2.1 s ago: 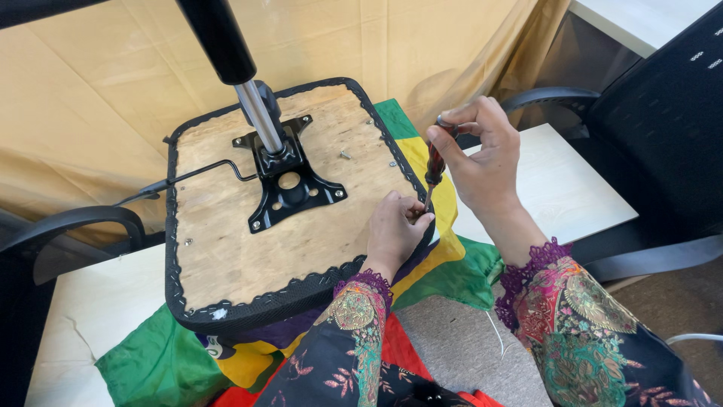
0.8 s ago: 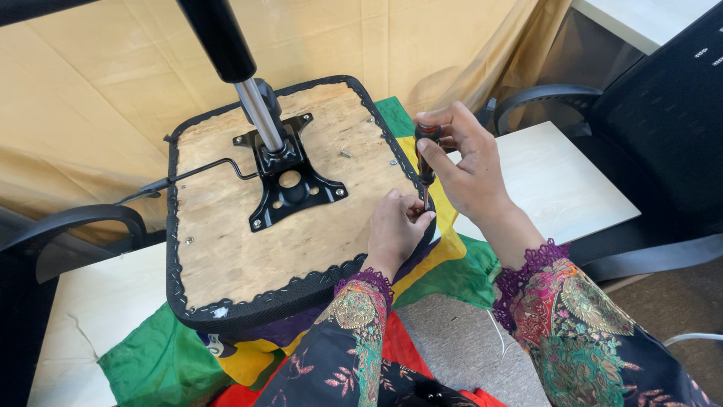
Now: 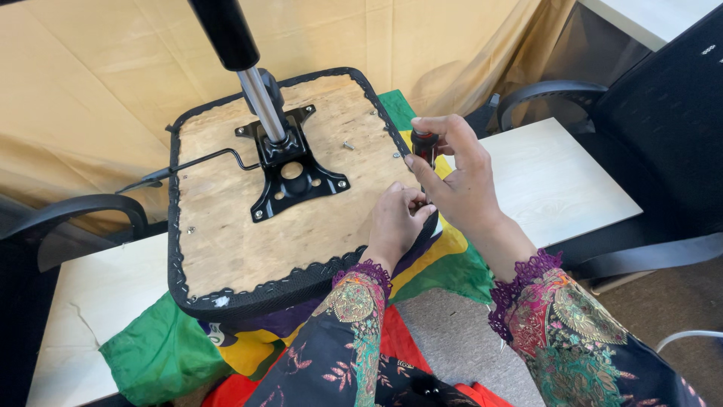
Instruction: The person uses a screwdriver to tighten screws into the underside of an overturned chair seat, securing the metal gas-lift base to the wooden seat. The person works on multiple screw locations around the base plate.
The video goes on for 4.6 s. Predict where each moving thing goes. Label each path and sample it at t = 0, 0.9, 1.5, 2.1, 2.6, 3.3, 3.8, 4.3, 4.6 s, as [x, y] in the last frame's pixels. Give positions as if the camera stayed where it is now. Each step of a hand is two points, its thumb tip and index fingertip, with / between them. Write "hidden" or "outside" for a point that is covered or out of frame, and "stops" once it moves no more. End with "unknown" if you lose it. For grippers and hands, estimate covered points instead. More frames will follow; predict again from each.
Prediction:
red and black screwdriver: [424, 153] [382, 131] [357, 141] [375, 149] [383, 167] [325, 197] [295, 200] [290, 197] [254, 206]
small silver screw: [348, 146] [348, 146] hidden hidden hidden [316, 216] [283, 216] [218, 244] [204, 269]
left hand: [433, 208]/[426, 203] [364, 240]/[373, 227] [357, 237]/[359, 224] [350, 236]/[347, 227] [335, 241]/[333, 235] [322, 220]/[325, 218] [281, 218]/[283, 211] [209, 238]/[211, 234] [198, 262]/[198, 257]
right hand: [412, 158]/[419, 124] [381, 151]/[382, 142] [370, 149]/[365, 144] [386, 167]/[388, 160] [393, 175]/[391, 170] [318, 218]/[322, 203] [286, 222]/[287, 210] [269, 160]/[267, 149] [246, 180]/[255, 169]

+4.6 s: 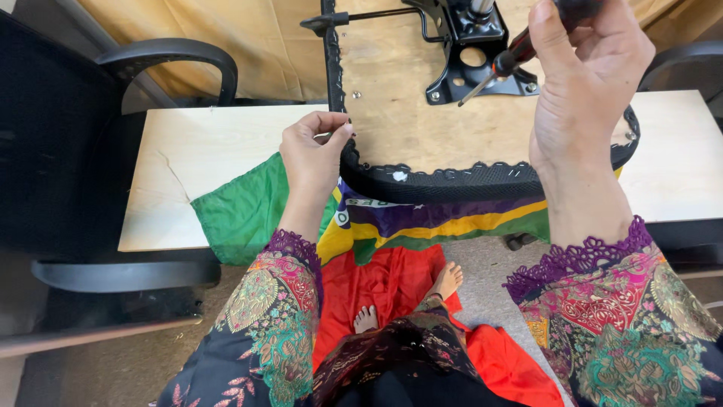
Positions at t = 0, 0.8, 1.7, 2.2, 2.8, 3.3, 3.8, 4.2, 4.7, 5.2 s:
red and black screwdriver: [517, 51] [445, 93] [388, 84] [374, 82] [356, 78] [341, 83] [351, 78] [356, 75] [362, 81] [362, 80]
small silver screw: [352, 133] hidden [371, 155] [370, 155] [362, 152] [362, 152] [364, 154] stops
left hand: [348, 124]/[346, 119] [365, 160]/[362, 155] [376, 158]/[367, 152] [376, 155]/[366, 152] [371, 155]/[361, 151] [373, 155]/[358, 150] [375, 157]/[359, 152] [377, 159]/[361, 153] stops
right hand: [540, 9]/outside [456, 61]/[478, 41] [371, 82]/[382, 52] [351, 90]/[359, 17] [344, 69]/[348, 8] [330, 79]/[321, 23] [347, 67]/[339, 14] [337, 73]/[345, 13] [334, 68]/[350, 19] [338, 73]/[352, 22]

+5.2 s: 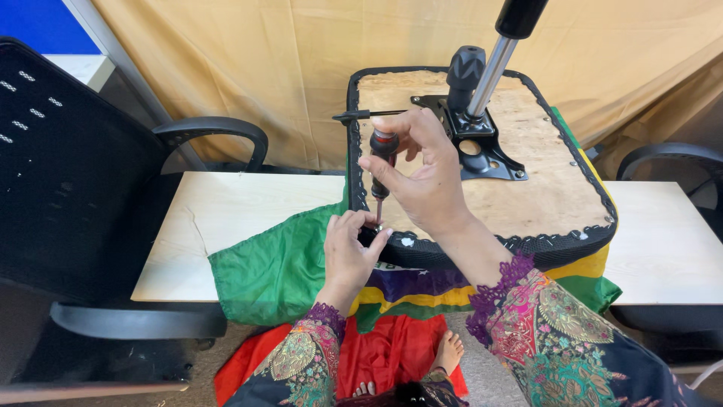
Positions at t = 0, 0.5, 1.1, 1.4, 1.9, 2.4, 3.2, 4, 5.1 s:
right hand: [364, 164]/[377, 130] [371, 161]/[381, 129] [366, 157]/[383, 130] [377, 156]/[387, 129] [393, 148]/[396, 124] [367, 160]/[383, 138] [374, 146]/[375, 130] [369, 151]/[393, 138] [371, 151]/[380, 136]

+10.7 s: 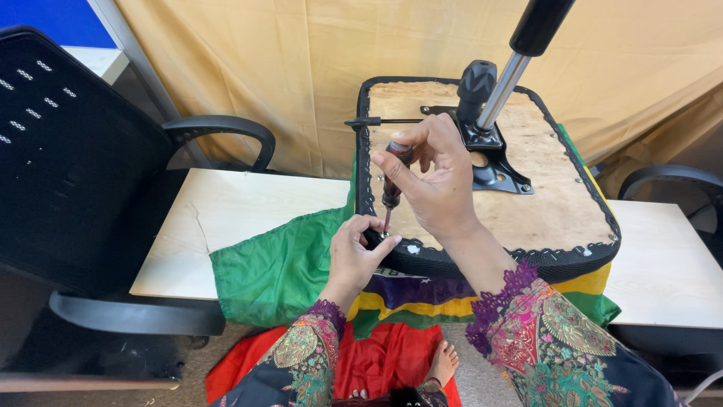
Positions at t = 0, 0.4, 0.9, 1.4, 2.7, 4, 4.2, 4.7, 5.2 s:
right hand: [379, 157]/[397, 147] [388, 151]/[392, 139] [393, 143]/[395, 131] [394, 154]/[397, 137] [378, 159]/[393, 147] [386, 153]/[402, 147] [400, 146]/[403, 139] [392, 154]/[401, 139] [376, 163]/[398, 151]

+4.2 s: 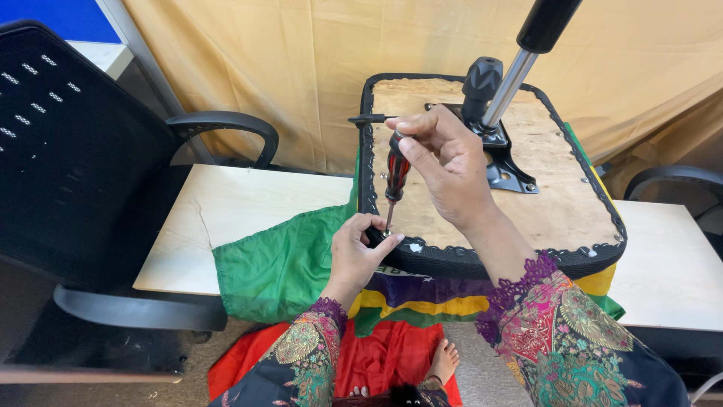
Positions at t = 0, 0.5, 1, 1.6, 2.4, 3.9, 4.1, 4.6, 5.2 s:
red and black screwdriver: [396, 175] [398, 178] [399, 183] [393, 183] [396, 175] [388, 176] [398, 178] [396, 178] [384, 184]
right hand: [403, 145]/[407, 138] [396, 152]/[405, 138] [380, 161]/[401, 150] [374, 157]/[395, 153] [394, 146]/[401, 133] [388, 142]/[394, 134] [388, 147]/[407, 140] [386, 153]/[404, 143] [371, 166]/[382, 152]

